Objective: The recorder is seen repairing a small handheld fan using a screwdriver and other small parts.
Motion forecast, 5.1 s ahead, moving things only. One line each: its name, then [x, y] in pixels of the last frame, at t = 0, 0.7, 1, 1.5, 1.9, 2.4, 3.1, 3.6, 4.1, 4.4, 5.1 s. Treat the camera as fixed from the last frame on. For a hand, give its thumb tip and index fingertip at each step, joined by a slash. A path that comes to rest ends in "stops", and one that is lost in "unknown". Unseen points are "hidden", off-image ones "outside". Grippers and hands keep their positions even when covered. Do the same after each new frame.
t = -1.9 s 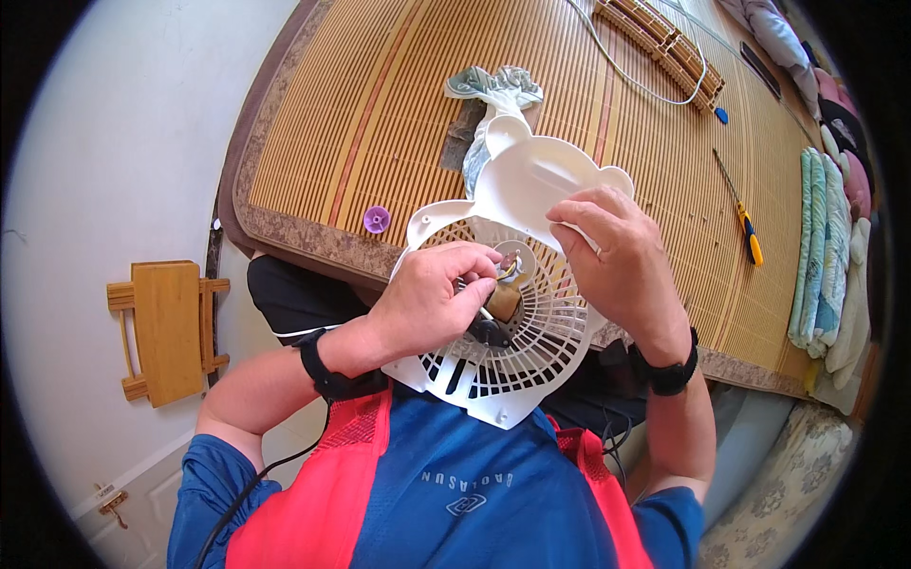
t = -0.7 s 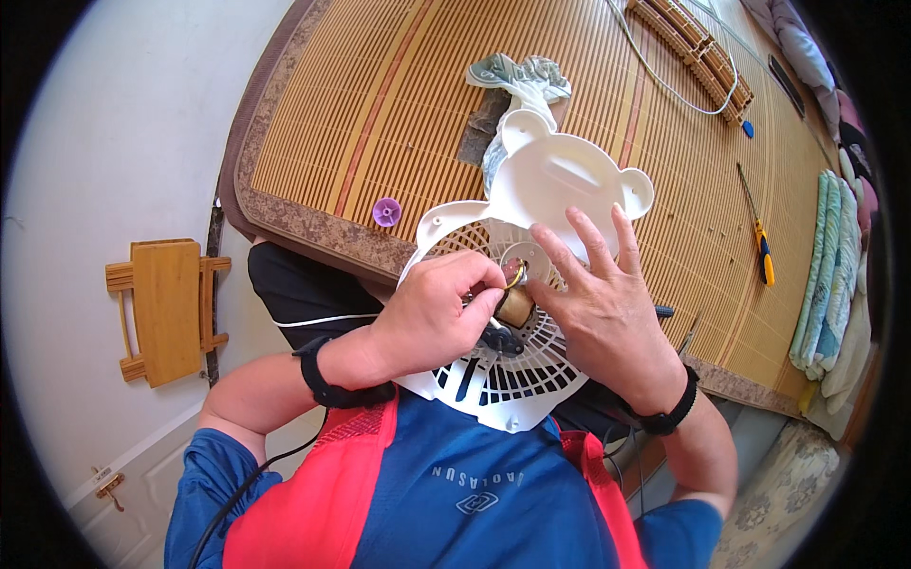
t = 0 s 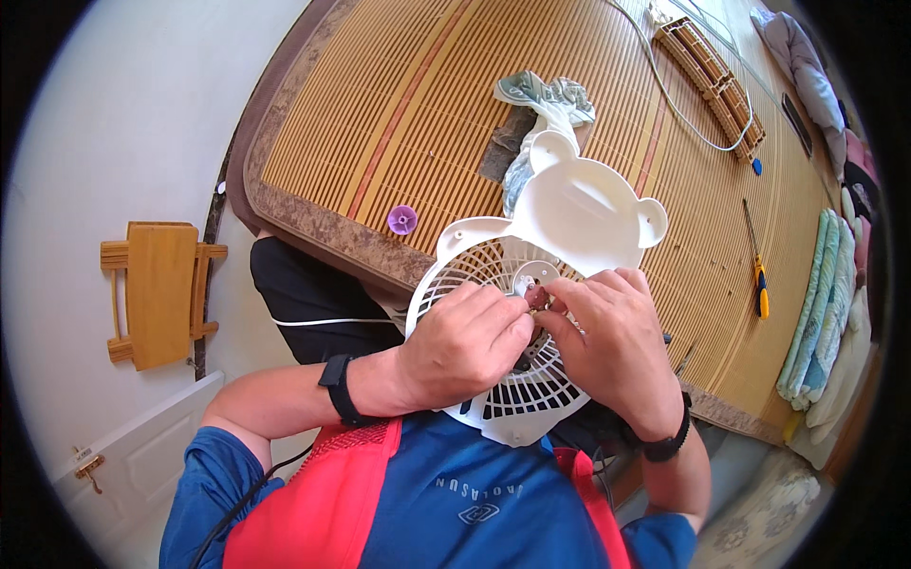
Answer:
white bear-shaped fan housing with motor: [532, 292] [537, 295] [536, 293] [536, 294] [534, 292] [531, 292] [530, 289] [520, 282] [523, 281] [519, 276] [526, 278]
small black screwdriver: [666, 337] [666, 337] [666, 337] [666, 337] [666, 337] [666, 337] [666, 337] [666, 337] [685, 323] [742, 312] [752, 272]
small pink wired rotary switch: [535, 296] [538, 282] [536, 284] [536, 284] [533, 282] [535, 287] [535, 284] [530, 280] stops
left hand: [509, 340]/[522, 321] [496, 337]/[507, 320] [490, 332]/[510, 310] [489, 328]/[512, 306] [486, 337]/[515, 298] [490, 326]/[537, 281] [491, 339]/[527, 285] [487, 328]/[522, 286] [492, 329]/[528, 282] [485, 328]/[524, 283] [495, 325]/[537, 278]
right hand: [550, 316]/[553, 299] [560, 288]/[550, 280] [562, 292]/[555, 285] [560, 291]/[554, 283] [560, 286]/[555, 281] [640, 309]/[649, 301] [700, 337]/[708, 327] [688, 361]/[698, 350] [653, 331]/[666, 316] [719, 303]/[725, 297] [734, 262]/[737, 262]

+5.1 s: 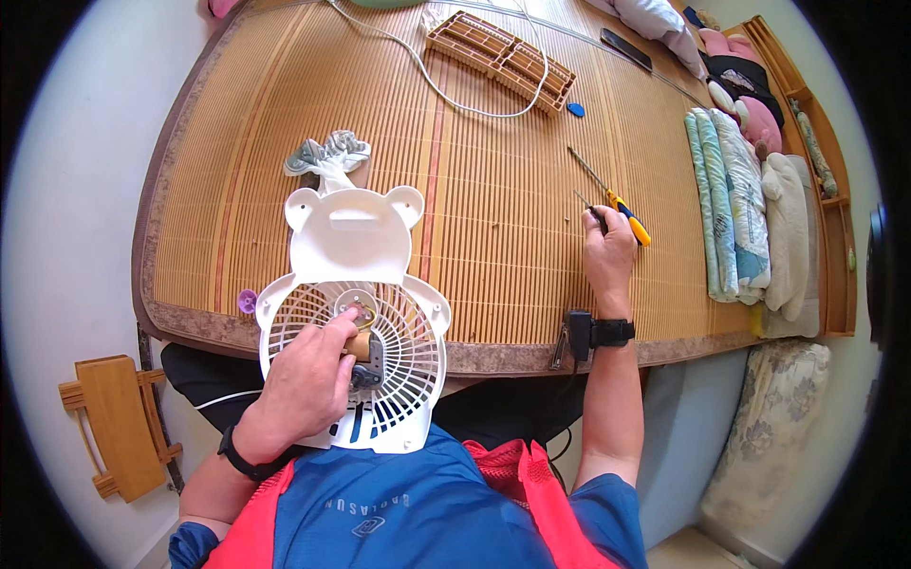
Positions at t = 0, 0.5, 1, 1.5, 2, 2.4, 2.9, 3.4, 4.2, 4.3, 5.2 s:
small black screwdriver: [594, 213] [561, 215] [475, 216] [493, 225] [418, 267] [353, 270] [341, 299] [339, 310] [341, 308] [339, 300] [352, 295]
tiny metal screw: hidden hidden hidden hidden hidden [360, 256] [349, 281] [353, 288] [357, 292] [351, 288] [344, 284]
left hand: [346, 363]/[358, 313] [349, 363]/[359, 329] [318, 298]/[319, 280] [357, 273]/[364, 255] [412, 309]/[426, 282] [349, 266]/[348, 250] [335, 284]/[345, 274] [336, 290]/[347, 280] [343, 304]/[350, 289] [340, 297]/[345, 285] [338, 299]/[342, 287]
right hand: [587, 212]/[592, 211] [571, 224]/[577, 223] [487, 216]/[494, 224] [504, 228]/[513, 227] [438, 281]/[436, 288] [429, 242]/[401, 244] [433, 282]/[426, 277] [427, 294]/[423, 288] [429, 295]/[436, 258] [427, 290]/[435, 260] [430, 289]/[434, 272]

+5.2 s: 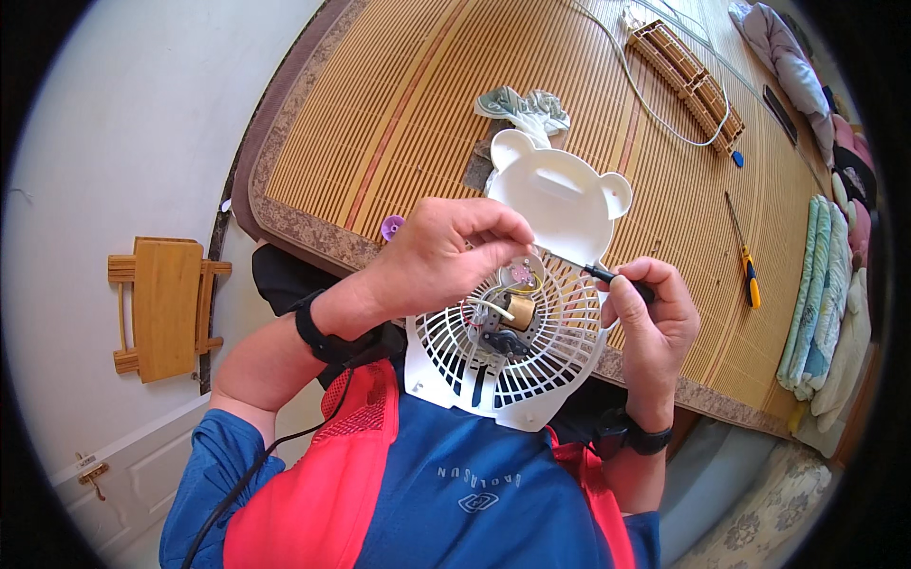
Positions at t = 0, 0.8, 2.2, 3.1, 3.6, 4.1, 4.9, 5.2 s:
small black screwdriver: [595, 272] [675, 295] [622, 267] [678, 288] [629, 305] hidden hidden hidden
left hand: [522, 259]/[530, 249] [479, 219]/[491, 205] [446, 244]/[453, 219] [499, 325]/[514, 290] [507, 330]/[515, 300] [497, 326]/[505, 308] [489, 308]/[509, 273] [486, 310]/[506, 271]
right hand: [615, 281]/[621, 267] [679, 267]/[677, 279] [600, 265]/[604, 249] [650, 266]/[654, 263] [597, 281]/[598, 259] [545, 303]/[529, 263] [546, 313]/[525, 267] [543, 312]/[525, 267]

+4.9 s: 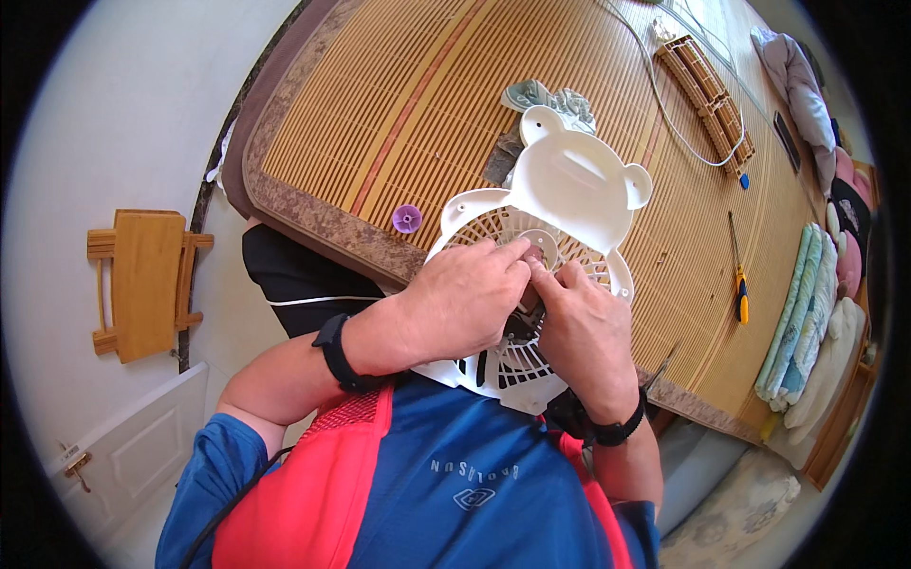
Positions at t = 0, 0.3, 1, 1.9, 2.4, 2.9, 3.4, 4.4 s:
small black screwdriver: hidden hidden hidden [654, 287] [690, 300] [585, 263] [552, 272] [554, 252]
left hand: [500, 296]/[522, 264] [496, 298]/[518, 261] [501, 299]/[518, 271] [509, 313]/[520, 275] [512, 298]/[525, 269] [517, 281]/[526, 272] [511, 285]/[520, 281] [484, 299]/[500, 275]
right hand: [554, 305]/[537, 259] [551, 305]/[538, 259] [551, 305]/[549, 275] [642, 276]/[646, 270] [667, 272]/[677, 262] [567, 258]/[560, 236] [562, 275]/[540, 261] [544, 253]/[551, 244]

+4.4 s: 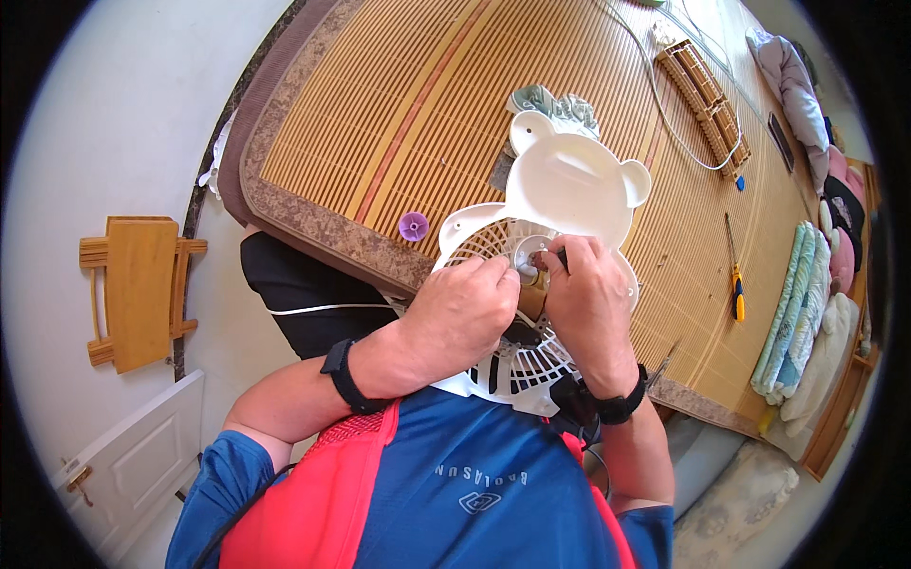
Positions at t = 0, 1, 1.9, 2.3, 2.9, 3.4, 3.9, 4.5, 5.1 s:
small black screwdriver: [561, 257] [592, 255] [566, 251] [572, 253] [571, 258] [567, 260] [577, 269] hidden hidden
left hand: [492, 306]/[507, 281] [516, 272]/[516, 261] [508, 269]/[507, 259] [507, 270]/[501, 262] [506, 267]/[502, 264] [507, 273]/[502, 265] [517, 277]/[513, 265] [514, 264]/[508, 258] [502, 267]/[497, 263]
right hand: [550, 259]/[557, 250] [554, 244]/[562, 243] [540, 245]/[539, 244] [546, 245]/[546, 237] [548, 249]/[554, 240] [550, 249]/[557, 240] [560, 255]/[563, 242] [548, 274]/[556, 273] [551, 264]/[557, 257]

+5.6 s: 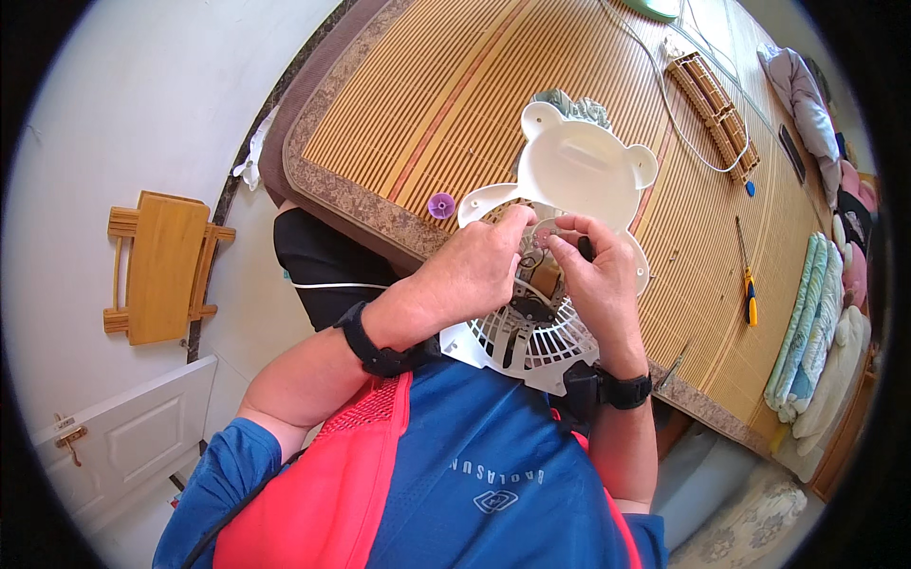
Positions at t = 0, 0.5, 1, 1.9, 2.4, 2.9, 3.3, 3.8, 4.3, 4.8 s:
small black screwdriver: [585, 248] [579, 240] [569, 234] [592, 235] [607, 235] hidden hidden hidden hidden [585, 246]
left hand: [511, 254]/[527, 219] [517, 249]/[528, 233] [540, 232]/[546, 228] [533, 251]/[529, 249] [531, 252]/[527, 250] [530, 250]/[525, 248] [532, 250]/[530, 245] [546, 292]/[541, 248] [548, 294]/[542, 247] [553, 294]/[540, 249]
right hand: [556, 239]/[557, 224] [564, 235]/[559, 222] [557, 238]/[564, 223] [592, 262]/[597, 245] [597, 248]/[595, 229] [575, 252]/[576, 252] [572, 260]/[568, 254] [581, 263]/[560, 241] [587, 268]/[557, 242] [586, 260]/[563, 238]

